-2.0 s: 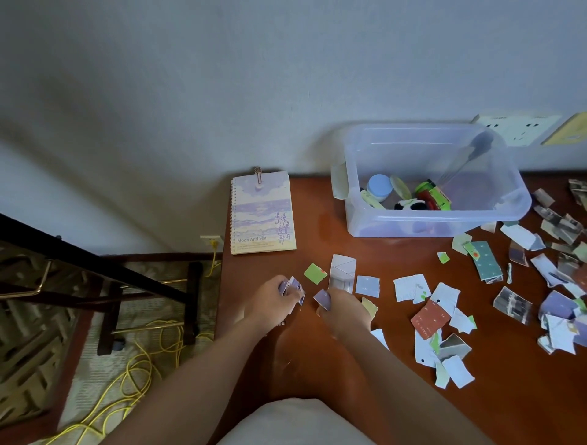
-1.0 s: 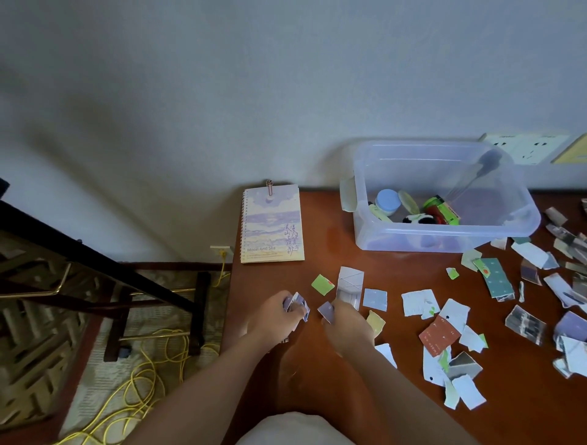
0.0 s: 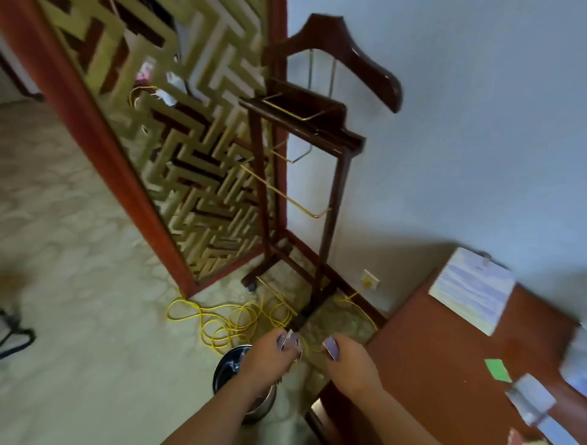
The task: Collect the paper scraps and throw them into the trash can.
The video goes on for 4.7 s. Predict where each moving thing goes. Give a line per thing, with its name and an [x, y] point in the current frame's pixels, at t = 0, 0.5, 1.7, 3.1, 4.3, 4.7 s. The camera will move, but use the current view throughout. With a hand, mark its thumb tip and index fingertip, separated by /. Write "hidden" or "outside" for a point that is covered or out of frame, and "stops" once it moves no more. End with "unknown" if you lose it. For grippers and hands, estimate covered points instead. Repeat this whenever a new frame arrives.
bunch of purple and white paper scraps: [289, 341] [214, 338] hidden hidden hidden hidden
small purple paper scraps: [331, 348] [247, 348] hidden hidden hidden hidden
left hand: [298, 347]/[293, 350] [220, 339]/[213, 346] [240, 377]/[237, 366] [318, 374]/[328, 363] outside/[521, 424] outside/[518, 433]
right hand: [328, 357]/[328, 358] [242, 349]/[241, 349] [247, 376]/[248, 365] [354, 402]/[360, 380] outside/[525, 423] outside

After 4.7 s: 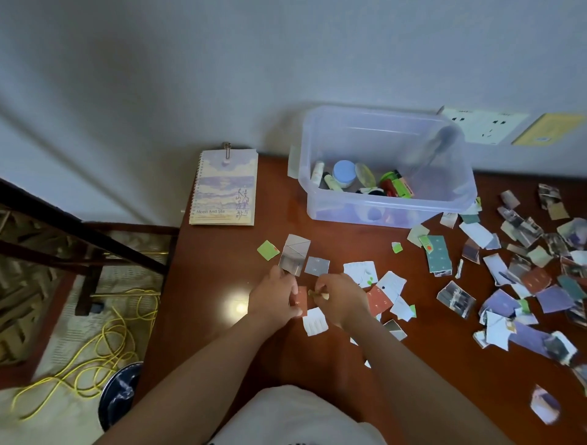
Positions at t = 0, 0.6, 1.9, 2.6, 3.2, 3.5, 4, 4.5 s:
narrow red paper scrap: [301, 301] [300, 304] hidden hidden [266, 234] [275, 241] [316, 247] [363, 253]
light blue paper scrap: [317, 266] [317, 266] [316, 266] [316, 268] [306, 263] [318, 268] hidden hidden
left hand: [300, 308]/[295, 289] [297, 309]/[295, 284] [301, 259]/[288, 243] [296, 256]/[292, 256] [277, 248]/[262, 240] [275, 252]/[265, 245] [320, 265]/[326, 258] [369, 277]/[354, 253]
right hand: [315, 290]/[314, 289] [316, 325]/[313, 312] [320, 265]/[324, 255] [315, 261]/[324, 265] [309, 265]/[304, 252] [318, 269]/[312, 259] [363, 283]/[357, 276] [385, 286]/[407, 268]

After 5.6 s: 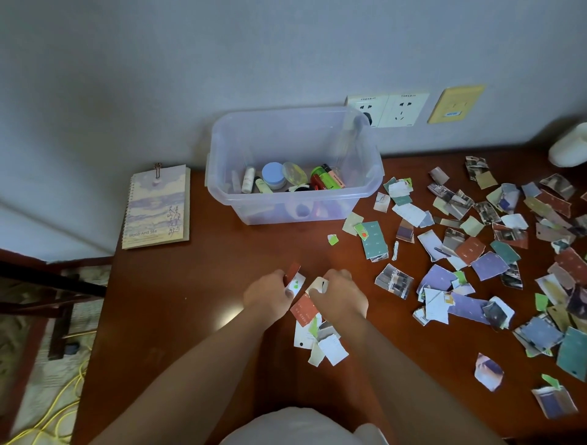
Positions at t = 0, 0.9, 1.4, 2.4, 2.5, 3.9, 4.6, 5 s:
narrow red paper scrap: [292, 273] [249, 292] [39, 402] outside outside hidden hidden hidden
white paper scrap with green mark: [295, 284] [249, 306] [34, 433] outside outside hidden hidden hidden
white paper scrap with hole: [318, 286] [286, 295] [97, 392] outside outside hidden hidden hidden
large red paper scrap: [305, 309] [260, 325] outside outside outside hidden hidden hidden
left hand: [286, 285]/[284, 281] [242, 309]/[243, 306] [55, 423]/[54, 416] outside outside outside outside outside
right hand: [313, 285]/[325, 276] [283, 301]/[284, 289] [101, 401]/[92, 382] outside outside [88, 441]/[86, 428] outside outside

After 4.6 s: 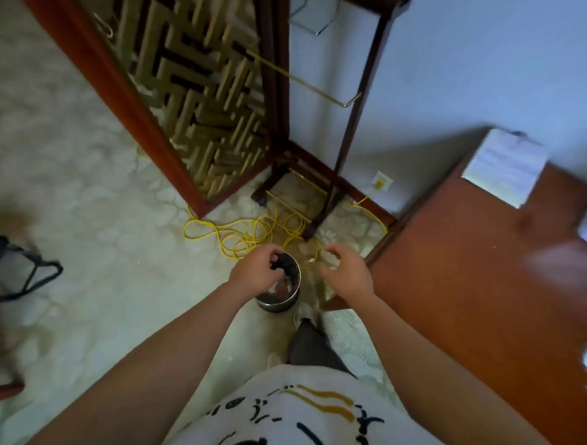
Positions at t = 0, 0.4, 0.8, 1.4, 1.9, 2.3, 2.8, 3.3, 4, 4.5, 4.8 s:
left hand: [283, 272]/[282, 251] [376, 272]/[378, 249] [550, 329]/[557, 313] outside outside outside outside outside outside outside/[583, 364] outside
right hand: [321, 265]/[324, 248] [430, 283]/[434, 261] outside outside outside outside outside outside outside outside outside

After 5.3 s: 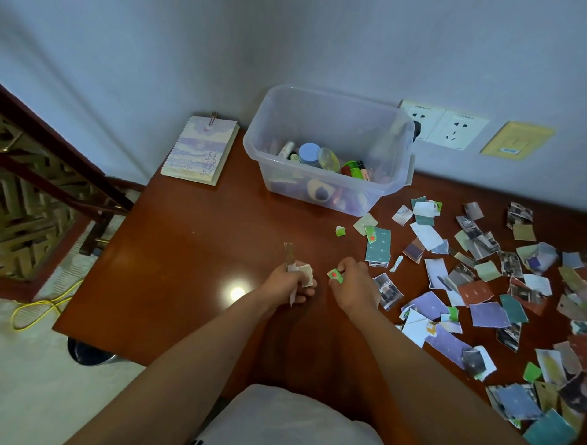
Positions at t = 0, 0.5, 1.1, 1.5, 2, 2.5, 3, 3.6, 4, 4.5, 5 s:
bunch of white and grey paper scraps: [296, 271] [310, 245] [343, 224] [342, 226] [341, 234] [327, 256] [272, 290] [49, 328] outside outside [49, 335]
beige paper scrap: [365, 224] [365, 224] [365, 224] [364, 224] [364, 234] [369, 254] [308, 290] [102, 306] outside outside [76, 318]
left hand: [306, 281]/[311, 272] [318, 265]/[320, 257] [340, 234]/[338, 225] [342, 232]/[335, 224] [341, 243]/[332, 234] [330, 263]/[324, 262] [277, 296]/[273, 298] [62, 333]/[60, 341] outside outside [52, 340]/[54, 344]
right hand: [334, 278]/[340, 266] [333, 275]/[333, 272] [372, 233]/[375, 234] [364, 224]/[379, 213] [362, 236]/[368, 231] [365, 255]/[368, 251] [305, 296]/[306, 299] [98, 313]/[99, 318] outside outside [71, 319]/[78, 320]

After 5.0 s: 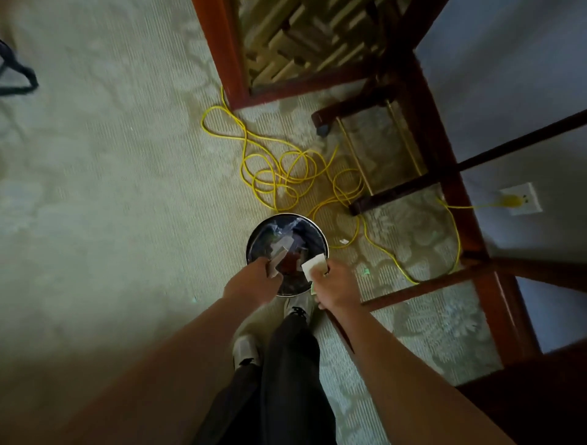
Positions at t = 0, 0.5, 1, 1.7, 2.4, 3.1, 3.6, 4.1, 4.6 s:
bunch of white and grey paper scraps: [278, 259] [282, 247] hidden hidden hidden hidden hidden hidden hidden
beige paper scrap: [315, 267] [302, 252] hidden hidden hidden hidden hidden hidden hidden
left hand: [278, 271]/[272, 272] [283, 265]/[274, 257] [285, 264]/[277, 246] [286, 338]/[294, 300] unknown
right hand: [313, 268]/[313, 270] [301, 256]/[300, 260] [306, 258]/[309, 248] [346, 347]/[354, 316] unknown

